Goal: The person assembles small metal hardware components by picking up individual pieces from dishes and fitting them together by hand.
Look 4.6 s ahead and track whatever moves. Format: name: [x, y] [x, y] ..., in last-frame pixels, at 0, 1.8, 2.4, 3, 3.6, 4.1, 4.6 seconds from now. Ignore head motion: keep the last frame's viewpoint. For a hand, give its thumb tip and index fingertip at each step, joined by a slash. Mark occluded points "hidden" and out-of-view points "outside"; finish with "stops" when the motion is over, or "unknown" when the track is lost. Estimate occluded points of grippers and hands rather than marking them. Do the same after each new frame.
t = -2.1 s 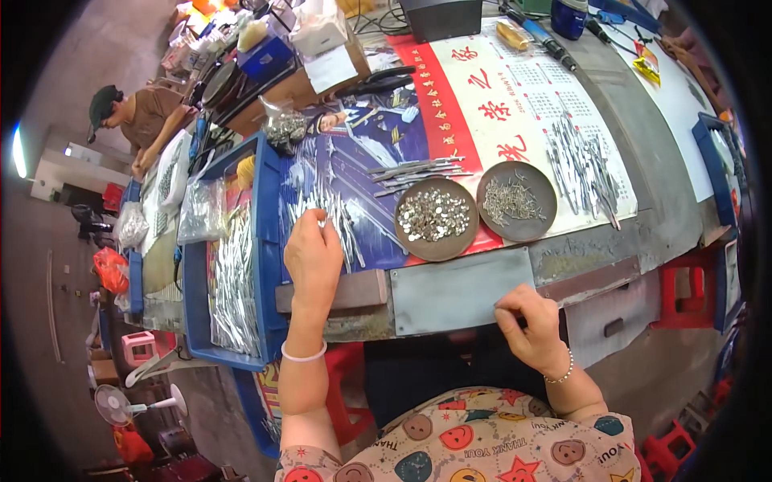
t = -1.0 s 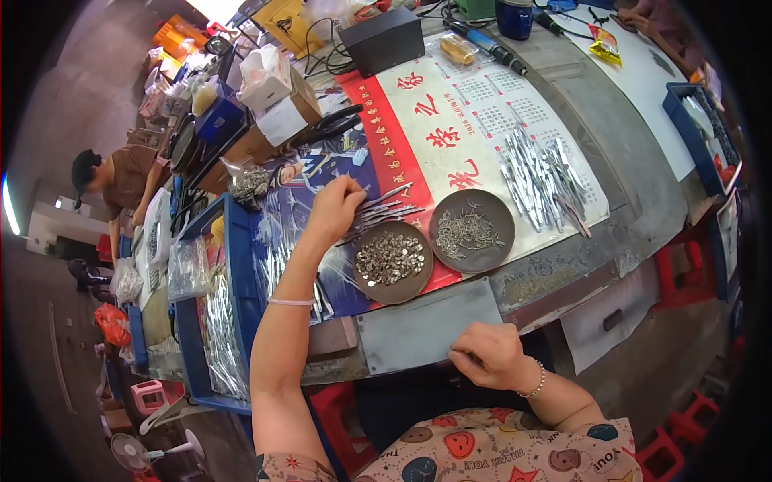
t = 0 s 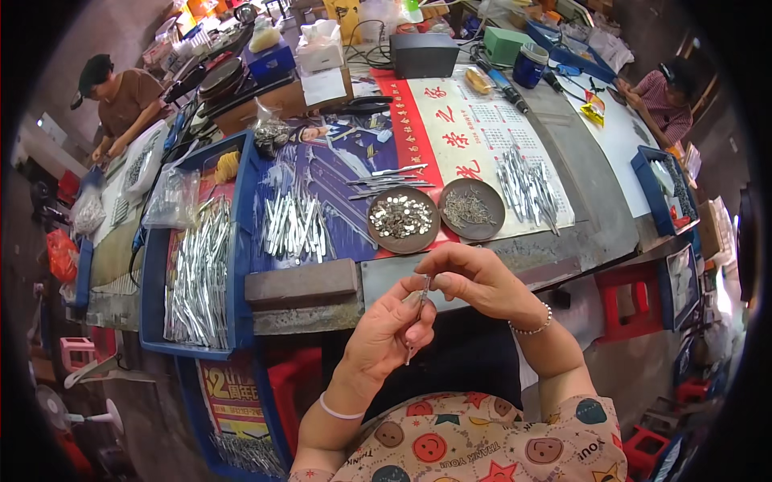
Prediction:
slim silver metal handle: [417, 316] [403, 320] [407, 329] [411, 339] [429, 338] [430, 331] [422, 330]
left hand: [409, 298]/[424, 283] [397, 301]/[401, 303] [410, 310]/[417, 308] [405, 343]/[416, 342] [424, 331]/[434, 332] [421, 328]/[433, 327] [412, 328]/[419, 334]
right hand: [435, 278]/[430, 275] [465, 203]/[462, 209] [463, 212]/[457, 210] [464, 210]/[468, 207] [479, 217]/[483, 207] [479, 204]/[483, 209] [435, 315]/[440, 317]

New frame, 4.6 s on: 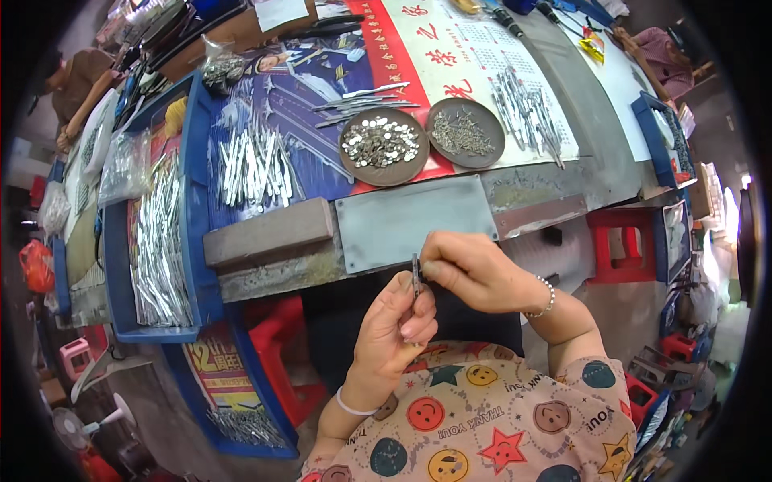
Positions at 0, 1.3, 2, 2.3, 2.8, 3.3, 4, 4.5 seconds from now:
slim silver metal handle: [416, 283] [406, 282] [418, 310] [424, 316] [412, 307] [423, 311] [477, 266] [461, 274]
left hand: [403, 281]/[412, 288] [392, 278]/[402, 290] [407, 310]/[411, 318] [416, 318]/[418, 324] [402, 309]/[408, 316] [414, 311]/[419, 318] [533, 420]/[562, 396] outside
right hand: [432, 265]/[436, 266] [418, 285]/[424, 281] [424, 310]/[430, 298] [425, 318]/[431, 308] [416, 306]/[420, 304] [425, 314]/[429, 303] [487, 240]/[479, 246] [468, 247]/[467, 256]

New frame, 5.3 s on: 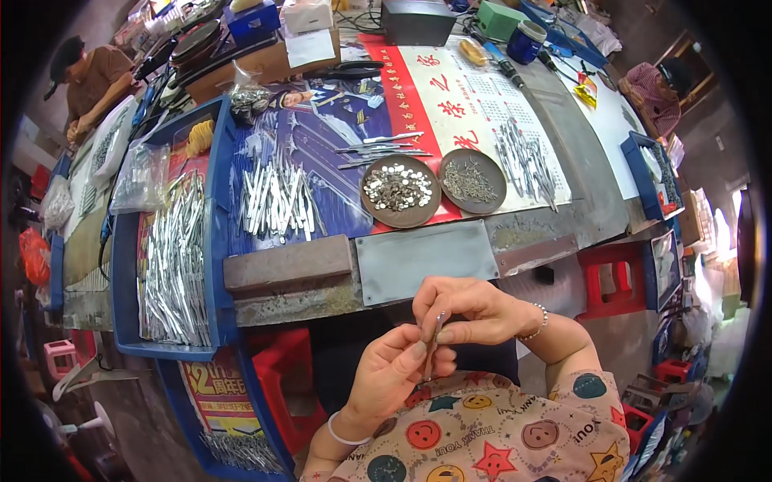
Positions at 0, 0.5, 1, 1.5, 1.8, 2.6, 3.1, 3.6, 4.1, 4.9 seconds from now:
slim silver metal handle: [432, 345] [432, 320] [429, 344] [411, 334] [408, 323] [414, 317] [432, 317] [428, 323] [406, 323] [426, 330]
left hand: [416, 348]/[433, 334] [425, 329]/[435, 315] [429, 346]/[433, 334] [410, 342]/[411, 332] [405, 334]/[408, 324] [417, 323]/[416, 316] [433, 334]/[432, 315] [429, 339]/[428, 322] [411, 338]/[406, 322] [427, 348]/[425, 334]
right hand: [442, 341]/[434, 337] [440, 303]/[436, 306] [428, 326]/[429, 326] [438, 216]/[434, 207] [434, 221]/[425, 207] [444, 320]/[446, 313] [439, 331]/[443, 322] [434, 328]/[440, 320] [413, 322]/[414, 316] [422, 333]/[432, 330]

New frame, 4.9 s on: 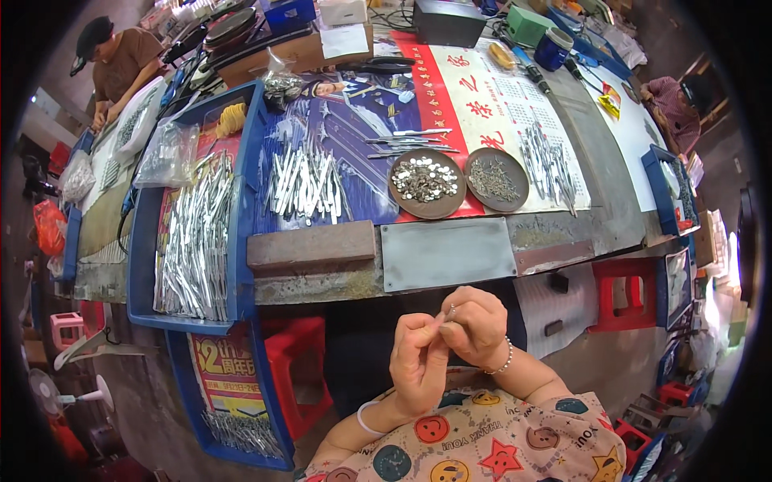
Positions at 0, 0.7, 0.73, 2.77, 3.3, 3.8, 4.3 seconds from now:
slim silver metal handle: [443, 321] [442, 326] [442, 330] [439, 325] [430, 321] [453, 337] [383, 187]
left hand: [442, 339]/[441, 324] [443, 343]/[438, 335] [441, 345]/[436, 336] [434, 343]/[426, 333] [435, 340]/[425, 334] [441, 342]/[456, 334] [376, 205]/[375, 195]
right hand: [439, 322]/[449, 321] [443, 307]/[477, 260] [447, 303]/[483, 259] [437, 315]/[450, 316] [424, 323]/[441, 321] [463, 313]/[463, 324] [481, 275]/[484, 266]

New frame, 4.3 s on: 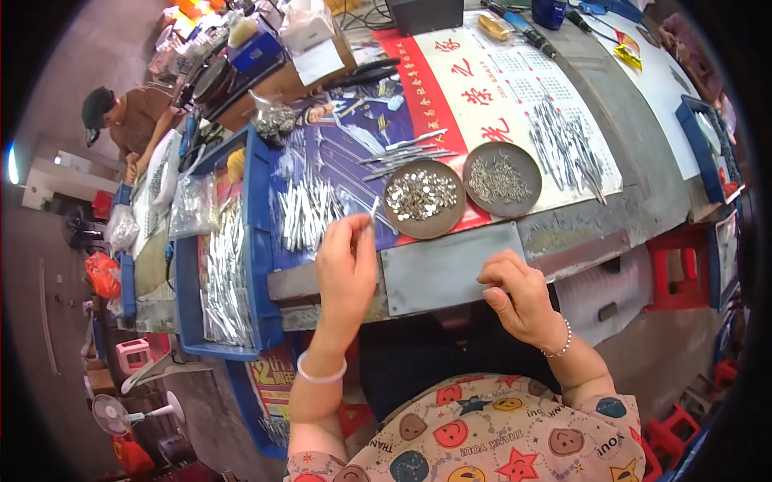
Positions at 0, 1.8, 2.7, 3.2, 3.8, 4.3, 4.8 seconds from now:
right hand: [481, 295]/[488, 282] [487, 284]/[496, 281] [475, 307]/[484, 302] [507, 194]/[507, 174] [510, 172]/[512, 169] [513, 177]/[516, 174] [511, 181]/[515, 177]

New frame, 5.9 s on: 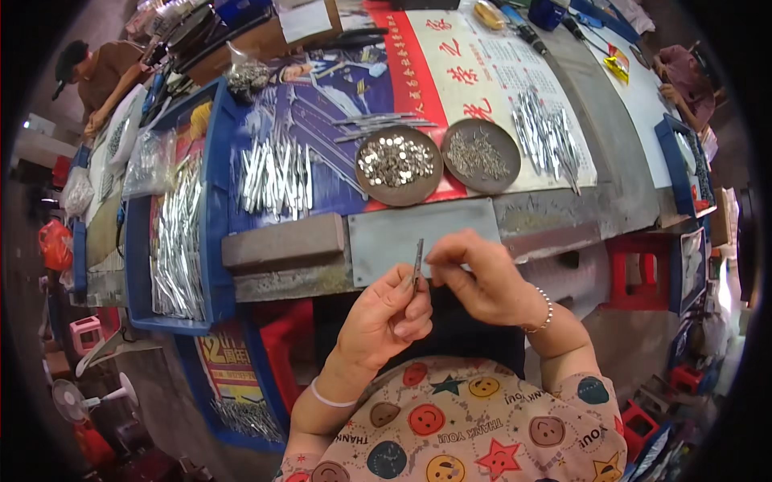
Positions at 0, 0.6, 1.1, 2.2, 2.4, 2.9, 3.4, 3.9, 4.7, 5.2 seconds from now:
slim silver metal handle: [417, 265] [419, 293] [424, 309] hidden hidden hidden [404, 317] [429, 336] [427, 346] [420, 353]
left hand: [402, 277]/[419, 283] [404, 302]/[417, 307] [412, 318]/[412, 323] [349, 322]/[365, 331] [337, 301]/[347, 304] [359, 319]/[374, 324] [389, 335]/[394, 342] [419, 350]/[423, 350] [418, 358]/[425, 345] [416, 360]/[423, 350]
right hand: [442, 265]/[436, 252] [423, 299]/[422, 289] [428, 308]/[429, 290] [336, 310]/[348, 298] [314, 316]/[328, 301] [391, 288]/[393, 281] [405, 323]/[404, 323] [418, 350]/[412, 340] [425, 330]/[429, 330] [408, 341]/[426, 341]

